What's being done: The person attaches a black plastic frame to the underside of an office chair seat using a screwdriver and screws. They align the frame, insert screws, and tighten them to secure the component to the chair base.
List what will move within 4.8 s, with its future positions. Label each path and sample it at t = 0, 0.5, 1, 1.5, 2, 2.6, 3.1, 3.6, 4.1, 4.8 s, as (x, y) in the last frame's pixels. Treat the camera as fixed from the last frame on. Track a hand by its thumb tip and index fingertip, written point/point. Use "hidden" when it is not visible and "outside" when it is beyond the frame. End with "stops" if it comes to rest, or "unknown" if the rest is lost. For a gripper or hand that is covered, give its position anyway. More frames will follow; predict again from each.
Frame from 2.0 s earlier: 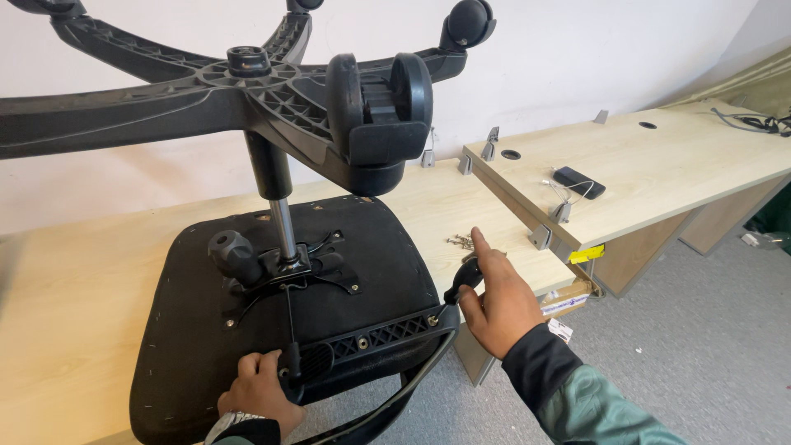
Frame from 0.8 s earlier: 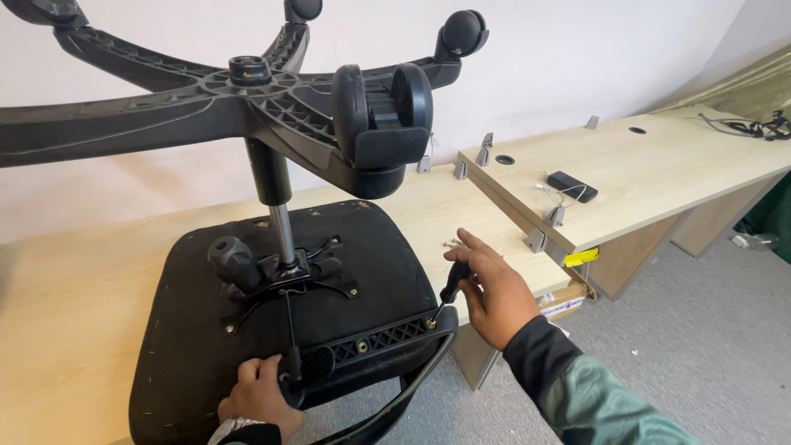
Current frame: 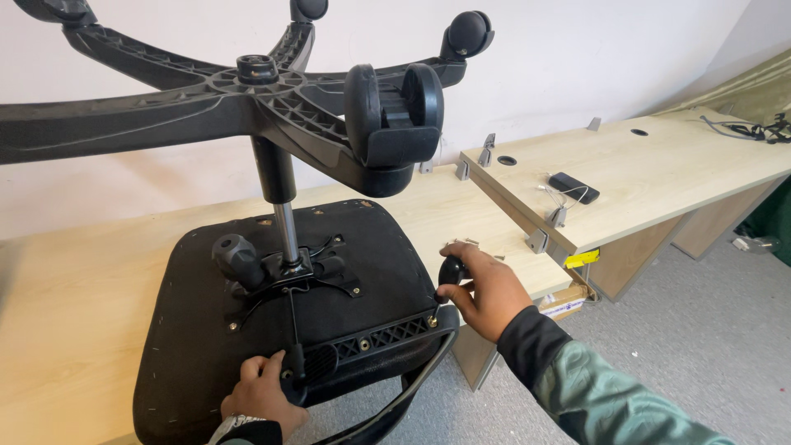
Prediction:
right hand: (443, 288)/(444, 247) (444, 280)/(439, 238) (431, 277)/(438, 242) (432, 274)/(423, 226) (435, 270)/(439, 236) (442, 264)/(449, 234) (446, 258)/(446, 215) (446, 265)/(449, 233) (441, 266)/(438, 226) (445, 260)/(454, 222)

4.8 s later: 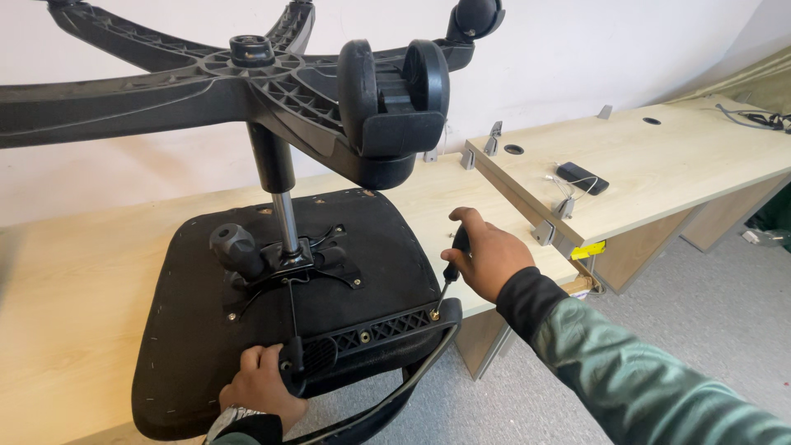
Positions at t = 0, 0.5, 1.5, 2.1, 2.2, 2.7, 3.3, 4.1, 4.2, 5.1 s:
left hand: (298, 406)/(274, 348) (300, 406)/(272, 350) (303, 405)/(274, 352) (307, 402)/(275, 347) (311, 394)/(274, 346) (303, 405)/(274, 347) stops
right hand: (447, 253)/(457, 214) (445, 255)/(455, 221) (438, 257)/(440, 221) (444, 255)/(457, 222) (442, 252)/(447, 214) (445, 254)/(446, 215) (443, 255)/(453, 222) (436, 256)/(446, 221) (437, 255)/(438, 215) (453, 260)/(455, 218)

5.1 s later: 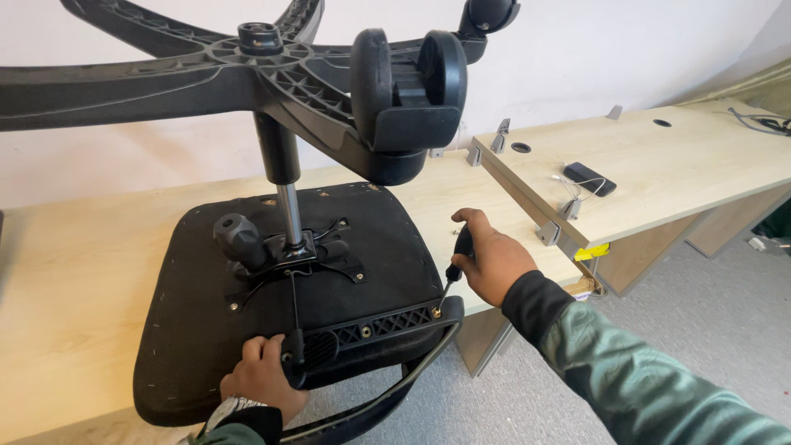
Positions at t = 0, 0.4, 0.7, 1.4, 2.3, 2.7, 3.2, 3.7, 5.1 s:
black-handled screwdriver: (456, 263) (454, 261) (429, 256) (435, 260) (430, 259) (448, 260) (454, 261) (445, 259) (451, 266)
brass screw: (436, 313) (433, 313) (431, 314) (419, 311) stops
left hand: (303, 397)/(275, 338) (309, 383)/(284, 337) (307, 377)/(297, 358) (288, 400)/(273, 336) (289, 399)/(277, 338) stops
right hand: (458, 258)/(463, 216) (454, 256)/(458, 214) (432, 266)/(414, 219) (439, 261)/(430, 214) (434, 261)/(422, 212) (447, 256)/(459, 218) (447, 251)/(468, 218) (442, 251)/(450, 209) (445, 261)/(460, 229)

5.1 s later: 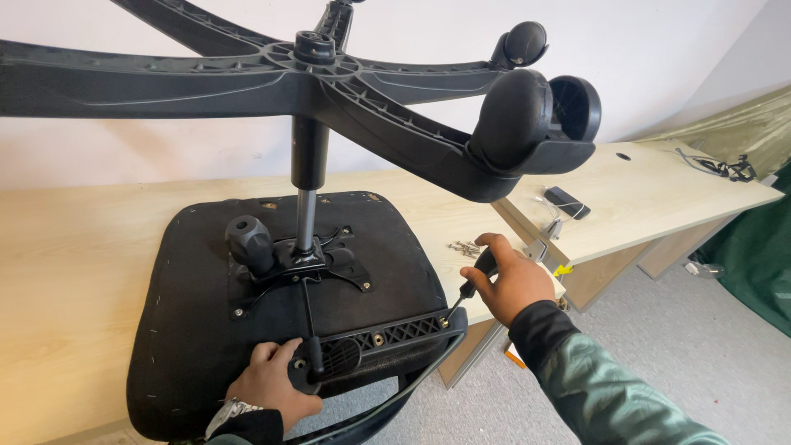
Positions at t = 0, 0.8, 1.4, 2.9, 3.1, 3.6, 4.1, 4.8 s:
right hand: (470, 273)/(484, 244) (485, 271)/(494, 246) (486, 269)/(492, 241) (492, 272)/(484, 244) stops

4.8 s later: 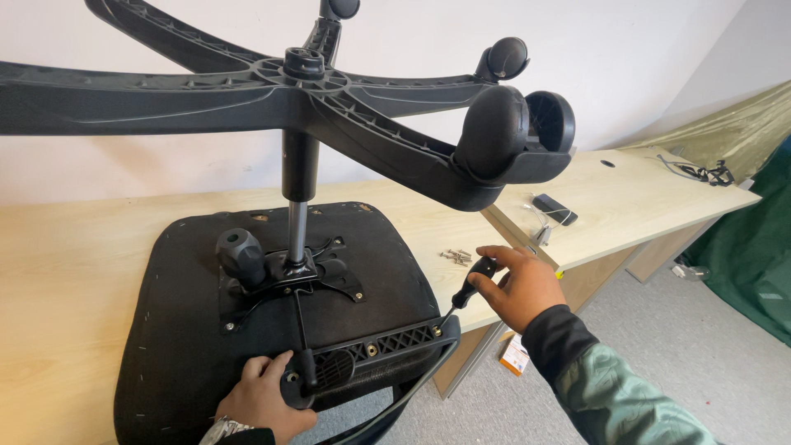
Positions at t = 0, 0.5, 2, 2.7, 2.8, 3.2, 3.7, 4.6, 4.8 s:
left hand: (305, 418)/(283, 358) (305, 419)/(283, 357) (306, 418)/(282, 356) (304, 416)/(282, 361) (301, 415)/(282, 359) (304, 417)/(282, 361) (294, 398)/(282, 361) (279, 396)/(280, 363) (278, 391)/(278, 363)
right hand: (480, 284)/(483, 254) (481, 286)/(479, 255) (478, 286)/(475, 254) (479, 284)/(473, 251) (484, 283)/(470, 251) (475, 283)/(470, 255) (481, 283)/(479, 237) stops

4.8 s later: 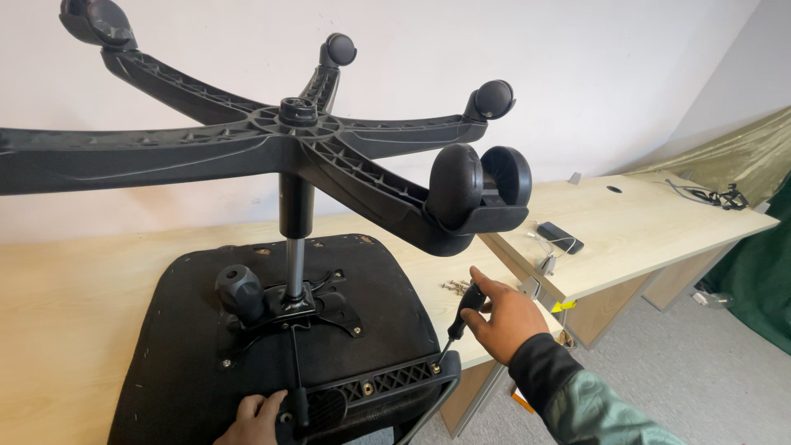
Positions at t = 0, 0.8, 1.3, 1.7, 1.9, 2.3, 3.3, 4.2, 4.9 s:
left hand: (278, 421)/(280, 392) (287, 432)/(275, 394) (305, 441)/(277, 392) (292, 436)/(280, 395) (292, 432)/(280, 392) outside/(281, 392) outside/(279, 391) outside/(280, 390) outside/(279, 391)
right hand: (468, 315)/(474, 267) (473, 313)/(478, 265) (474, 312)/(469, 286) (472, 310)/(471, 279) (473, 313)/(468, 282) (468, 311)/(469, 279) (464, 309)/(473, 268) (472, 307)/(467, 268) (465, 304)/(464, 267)

